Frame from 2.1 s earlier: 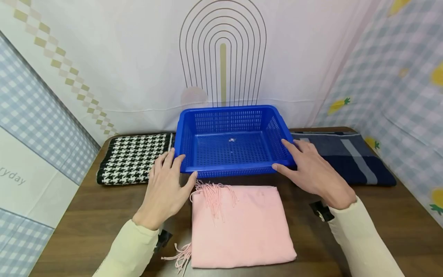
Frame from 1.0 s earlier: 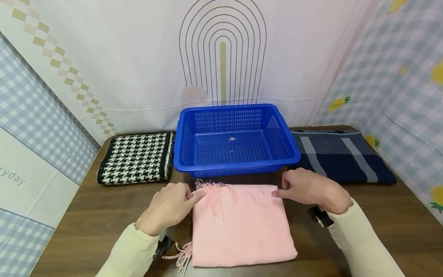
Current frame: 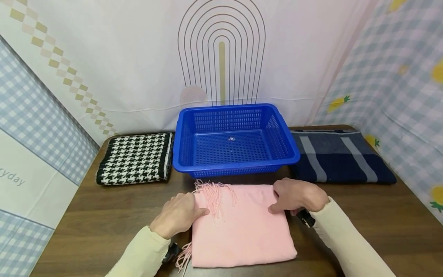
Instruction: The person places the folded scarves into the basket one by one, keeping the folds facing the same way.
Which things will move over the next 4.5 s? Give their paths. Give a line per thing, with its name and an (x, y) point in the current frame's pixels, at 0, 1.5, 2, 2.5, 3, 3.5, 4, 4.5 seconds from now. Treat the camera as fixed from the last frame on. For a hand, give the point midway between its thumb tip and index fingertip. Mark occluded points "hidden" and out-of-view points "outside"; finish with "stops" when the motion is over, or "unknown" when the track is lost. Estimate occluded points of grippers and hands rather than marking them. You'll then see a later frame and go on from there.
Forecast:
left hand: (202, 214) (206, 213) (206, 212) (206, 209) (207, 209) (207, 208) (208, 207) (208, 204)
right hand: (276, 209) (271, 202) (272, 203) (273, 203) (276, 202) (275, 201) (277, 198) (277, 193)

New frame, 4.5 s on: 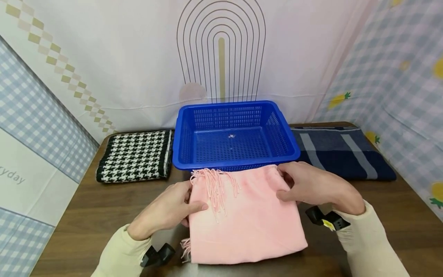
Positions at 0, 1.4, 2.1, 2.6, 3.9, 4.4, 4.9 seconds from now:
pink fringed scarf: (244, 215) (241, 207) (241, 198) (238, 185) (237, 161) (235, 153) (235, 146)
left hand: (208, 202) (206, 193) (203, 184) (201, 166) (197, 144) (195, 135) (197, 132)
right hand: (277, 191) (276, 182) (276, 174) (272, 162) (272, 135) (271, 126) (271, 121)

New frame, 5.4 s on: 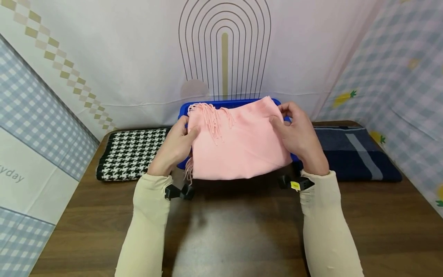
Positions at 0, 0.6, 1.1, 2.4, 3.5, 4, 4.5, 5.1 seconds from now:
left hand: (199, 127) (199, 119) (199, 119) (209, 127) (212, 125) (210, 129) (210, 132) (209, 133)
right hand: (275, 114) (275, 107) (277, 112) (268, 124) (266, 120) (260, 126) (258, 128) (255, 130)

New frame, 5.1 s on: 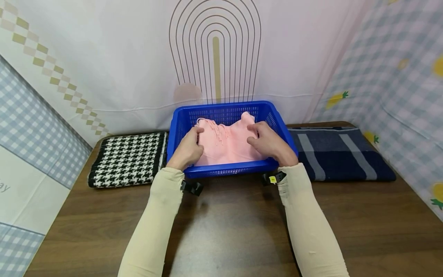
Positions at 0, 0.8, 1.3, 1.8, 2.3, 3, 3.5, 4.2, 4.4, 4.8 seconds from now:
left hand: (203, 137) (209, 138) (215, 144) (213, 144) (214, 132) (222, 129) (231, 131) (266, 128) (278, 130) (295, 129)
right hand: (249, 132) (249, 135) (246, 144) (246, 143) (251, 137) (280, 128) (299, 122) (317, 116) (324, 115) (333, 115)

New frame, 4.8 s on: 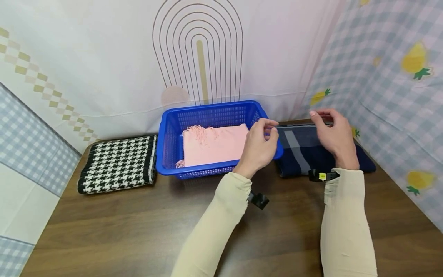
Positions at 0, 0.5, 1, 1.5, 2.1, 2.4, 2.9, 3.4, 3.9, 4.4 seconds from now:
left hand: (279, 126) (295, 131) (306, 136) (311, 142) (308, 147) (303, 149) (295, 150) (291, 153) stops
right hand: (314, 112) (321, 117) (331, 121) (334, 126) (339, 130) (344, 133) (348, 139) (354, 143) (354, 150) (355, 147)

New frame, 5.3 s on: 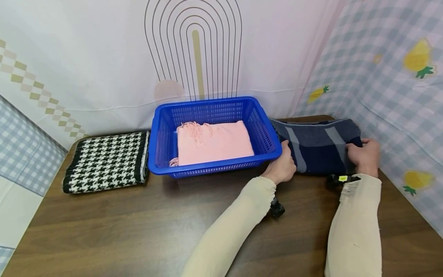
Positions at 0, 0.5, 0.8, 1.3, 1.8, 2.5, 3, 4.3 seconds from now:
navy and grey plaid scarf: (320, 148) (323, 146) (326, 145) (331, 143) (335, 139) (335, 137) (333, 134) (320, 129)
left hand: (291, 150) (295, 149) (298, 148) (304, 146) (308, 142) (307, 136) (304, 131) (291, 125)
right hand: (358, 142) (361, 137) (362, 136) (370, 132) (376, 128) (377, 123) (374, 121) (360, 113)

